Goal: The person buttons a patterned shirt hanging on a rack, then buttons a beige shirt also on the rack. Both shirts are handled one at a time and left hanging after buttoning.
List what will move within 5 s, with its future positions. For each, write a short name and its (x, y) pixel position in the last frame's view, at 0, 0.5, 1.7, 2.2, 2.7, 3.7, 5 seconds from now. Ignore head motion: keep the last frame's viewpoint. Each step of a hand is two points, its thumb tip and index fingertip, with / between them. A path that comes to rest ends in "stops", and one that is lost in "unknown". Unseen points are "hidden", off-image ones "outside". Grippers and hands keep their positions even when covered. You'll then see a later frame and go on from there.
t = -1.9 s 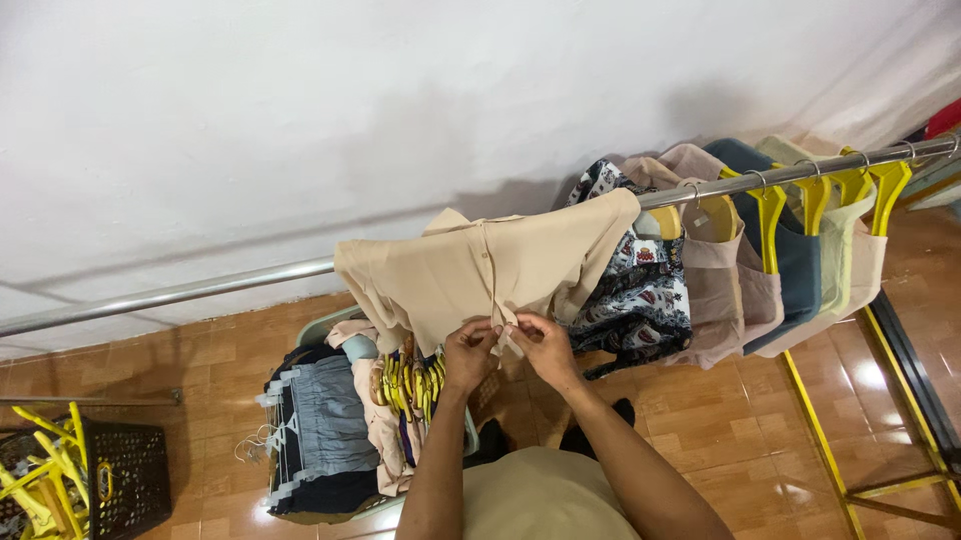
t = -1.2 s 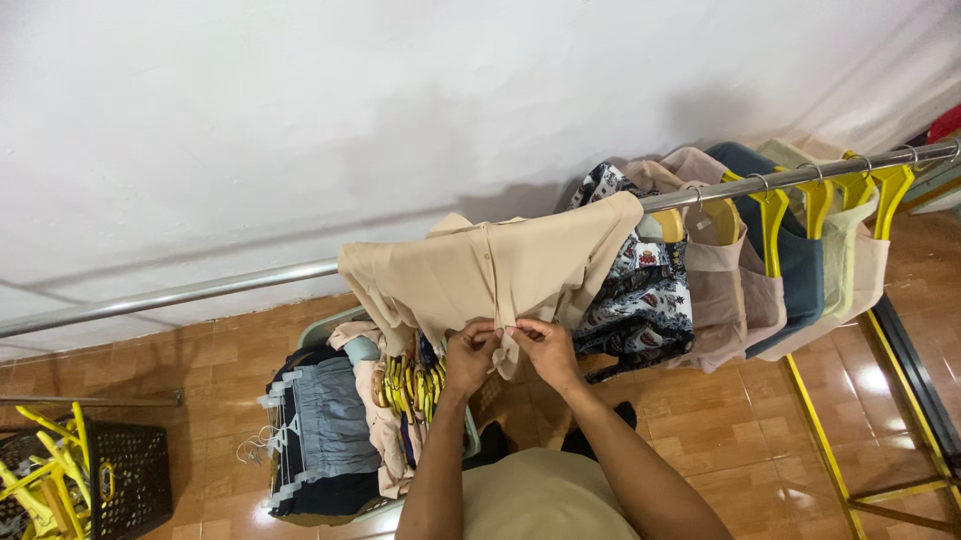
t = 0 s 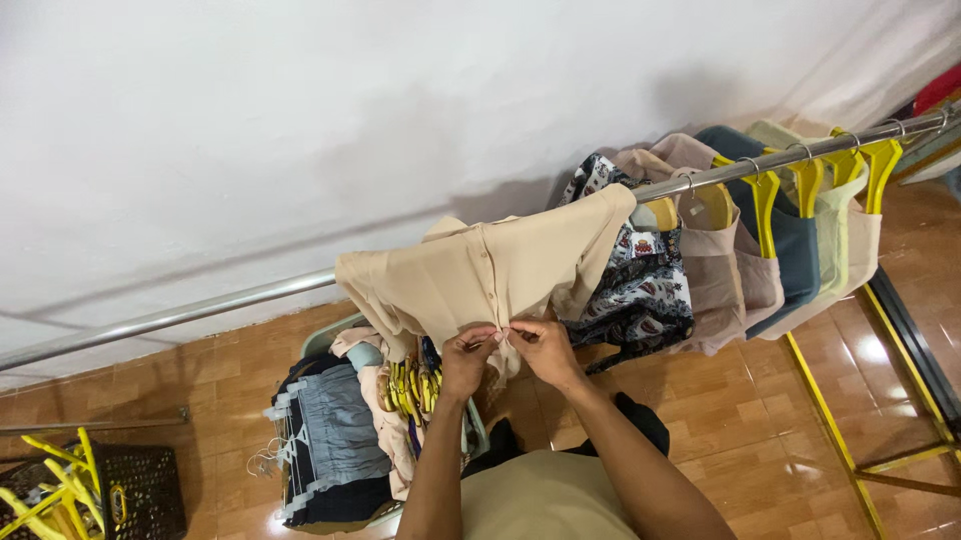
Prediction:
left hand: (499, 335)/(498, 330) (495, 331)/(494, 328) (536, 333)/(533, 334) (527, 330)/(525, 334) (523, 330)/(527, 337) (539, 354)/(532, 339) (531, 391)/(528, 387)
right hand: (508, 334)/(507, 326) (499, 332)/(502, 325) (545, 330)/(541, 321) (541, 329)/(537, 322) (537, 338)/(537, 328) (540, 336)/(530, 338) (534, 391)/(532, 389)

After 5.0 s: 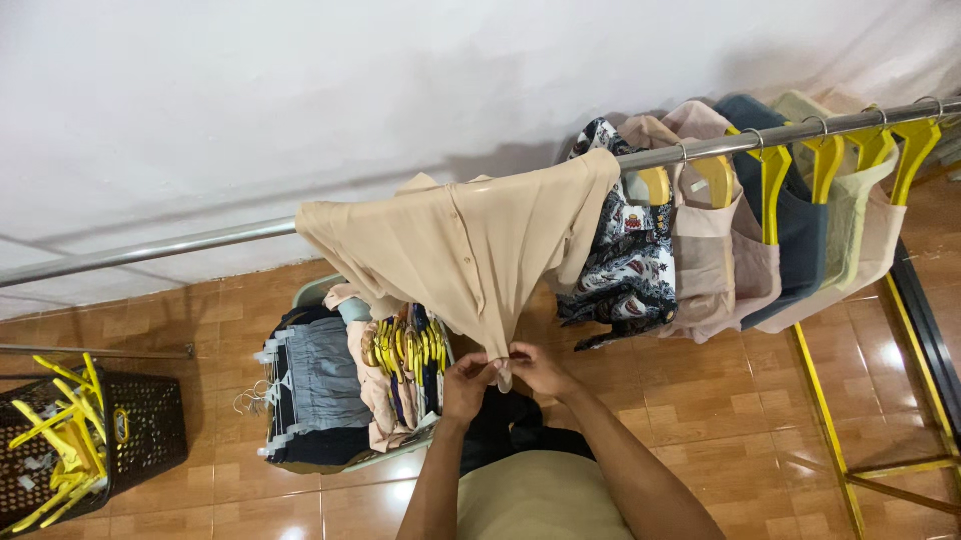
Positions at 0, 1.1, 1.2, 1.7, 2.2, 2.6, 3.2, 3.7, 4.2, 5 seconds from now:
beige button-up shirt on a yellow hanger: (468, 252) (469, 248) (469, 248) (469, 248) (468, 249) (470, 250) (466, 250) (472, 249) (467, 241) (466, 222)
left hand: (497, 364)/(495, 360) (492, 365)/(496, 365) (494, 367)/(497, 365) (496, 364)/(491, 364) (494, 367)/(497, 368) (490, 367)/(493, 367) (495, 375)/(493, 371) (500, 367)/(493, 363) (429, 219)/(429, 217) (369, 205)/(351, 182)
right hand: (501, 365)/(501, 363) (501, 363)/(504, 365) (499, 361)/(501, 365) (502, 362)/(500, 362) (501, 359)/(502, 359) (498, 368)/(497, 359) (504, 369)/(500, 372) (509, 367)/(511, 375) (507, 244)/(508, 233) (551, 149)/(573, 135)

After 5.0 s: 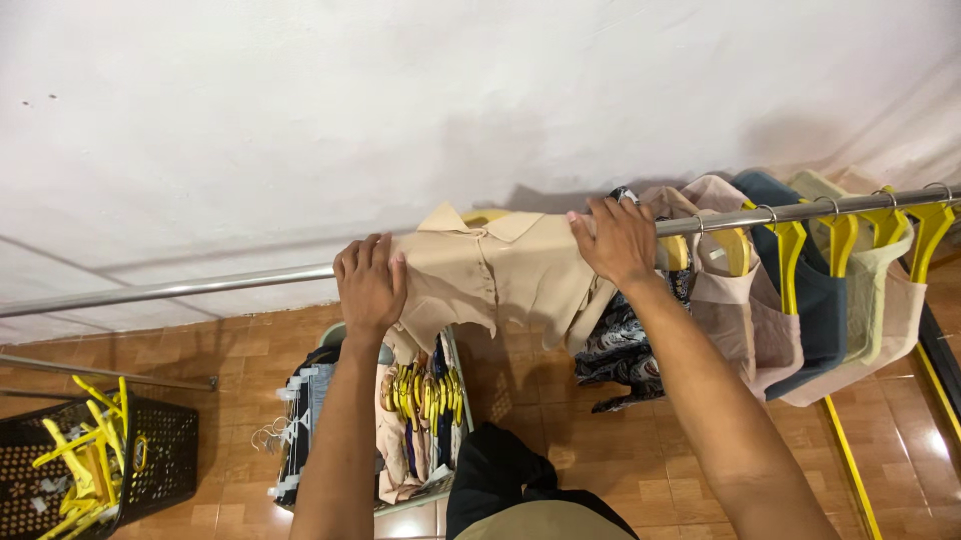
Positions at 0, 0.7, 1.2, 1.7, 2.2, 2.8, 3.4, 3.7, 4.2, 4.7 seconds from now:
beige button-up shirt on a yellow hanger: (488, 278) (492, 297) (529, 343) (563, 390) (565, 337) (588, 329) (595, 320) (597, 313) stops
left hand: (399, 258)/(384, 236) (400, 288)/(369, 266) (488, 308)/(466, 270) (521, 339)/(507, 320) (522, 338)/(517, 323) (496, 336)/(495, 329) (503, 339)/(500, 331) (513, 336)/(508, 326) (525, 333)/(521, 321) (589, 302)/(588, 289)
right hand: (570, 215)/(591, 202) (571, 249)/(597, 229) (590, 359)/(599, 349) (608, 382)/(615, 396) (621, 340)/(635, 352) (625, 361)/(635, 371) (606, 360)/(626, 343) (623, 298)/(638, 275) (627, 252)/(630, 207) (627, 242)/(631, 238)

